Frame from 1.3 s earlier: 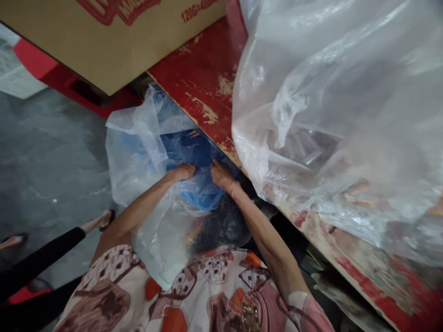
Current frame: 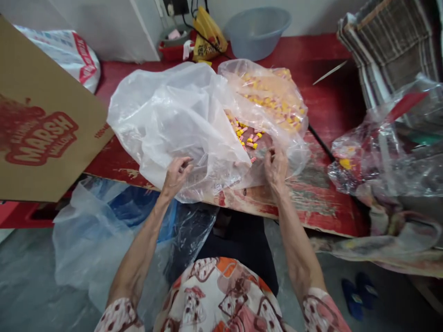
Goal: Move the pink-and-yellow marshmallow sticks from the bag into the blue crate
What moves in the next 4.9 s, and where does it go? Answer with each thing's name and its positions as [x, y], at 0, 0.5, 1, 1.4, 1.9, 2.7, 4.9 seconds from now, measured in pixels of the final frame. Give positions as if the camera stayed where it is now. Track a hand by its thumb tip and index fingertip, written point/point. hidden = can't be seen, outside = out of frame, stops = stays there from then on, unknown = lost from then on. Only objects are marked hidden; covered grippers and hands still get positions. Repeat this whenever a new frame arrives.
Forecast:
pink-and-yellow stick: hidden [264, 151] [262, 169] [238, 179] hidden hidden hidden
left hand: [192, 166]/[194, 161] [235, 180]/[236, 174] [235, 175]/[234, 171] [238, 180]/[235, 177] [238, 181]/[237, 180] [237, 190]/[241, 188] unknown
right hand: [268, 150]/[264, 148] [261, 151]/[262, 150] [262, 173]/[263, 176] [243, 182]/[239, 181] [252, 156]/[246, 148] [261, 164]/[261, 167] unknown

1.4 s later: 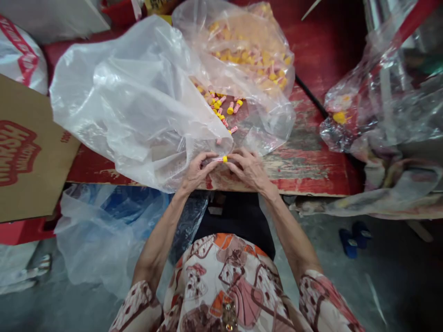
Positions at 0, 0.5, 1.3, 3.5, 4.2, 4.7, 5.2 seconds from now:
pink-and-yellow stick: [221, 160] hidden hidden hidden hidden [189, 190] hidden
pink-and-yellow stick: hidden hidden [243, 141] hidden hidden [190, 177] hidden
left hand: [220, 160]/[219, 157] [223, 161]/[222, 160] [222, 171]/[227, 168] unknown
right hand: [227, 162]/[224, 161] [234, 130]/[227, 122] [242, 138]/[244, 141] unknown

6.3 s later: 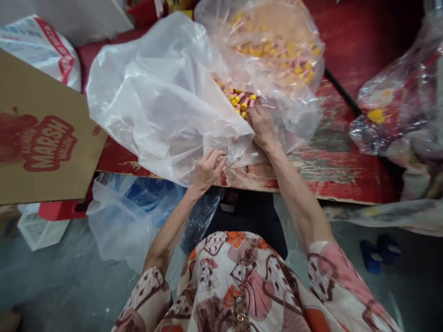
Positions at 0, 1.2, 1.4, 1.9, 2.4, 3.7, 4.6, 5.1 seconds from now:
pink-and-yellow stick: hidden [225, 146] [224, 147] [217, 144] [223, 152] hidden hidden [187, 157]
pink-and-yellow stick: hidden hidden hidden hidden hidden [255, 102] [238, 124] [227, 139]
left hand: [224, 158]/[226, 157] [161, 164]/[164, 160] [189, 138]/[192, 133] [204, 155]/[203, 152] [208, 154]/[202, 147] [223, 164]/[228, 163] [186, 135]/[188, 127] [190, 145]/[189, 141]
right hand: [246, 116]/[245, 114] [223, 148]/[222, 147] [222, 148]/[221, 148] [221, 139]/[219, 144] [224, 148]/[223, 153] [247, 100]/[248, 105] unknown

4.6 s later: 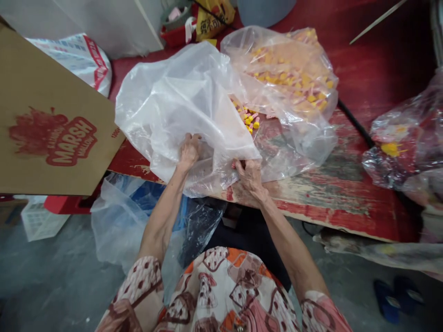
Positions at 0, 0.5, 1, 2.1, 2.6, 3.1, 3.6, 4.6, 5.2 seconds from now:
pink-and-yellow stick: hidden [198, 167] [212, 181] hidden hidden hidden hidden hidden hidden
pink-and-yellow stick: [250, 141] [238, 155] [223, 172] hidden [167, 207] hidden hidden hidden hidden
pink-and-yellow stick: hidden hidden hidden hidden hidden [232, 164] [229, 164] [237, 182] [236, 184]
left hand: [198, 145]/[201, 138] [202, 156]/[201, 152] [217, 169]/[216, 168] [234, 170]/[233, 172] [161, 198]/[163, 201] [197, 142]/[202, 140] [198, 144]/[195, 136] [234, 180]/[232, 176] [237, 183]/[236, 183]

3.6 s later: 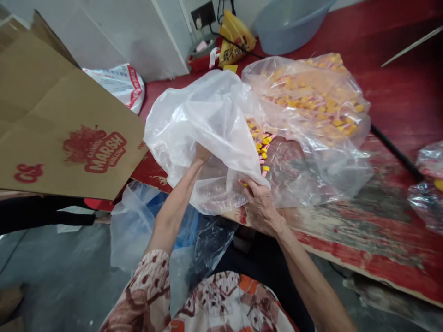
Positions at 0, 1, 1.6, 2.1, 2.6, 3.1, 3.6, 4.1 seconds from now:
pink-and-yellow stick: [244, 184] [253, 207] [251, 207] hidden hidden hidden [230, 204] [261, 220]
pink-and-yellow stick: hidden hidden hidden hidden hidden [246, 187] [243, 198] [270, 210]
left hand: [215, 162]/[212, 153] [250, 205]/[247, 199] [252, 207]/[251, 206] [251, 212]/[261, 209] [230, 190]/[237, 188] [218, 166]/[220, 162] [233, 190]/[233, 186] [266, 207]/[262, 200]
right hand: [244, 186]/[238, 181] [247, 174]/[239, 185] [283, 184]/[271, 185] [265, 145]/[264, 143] unknown

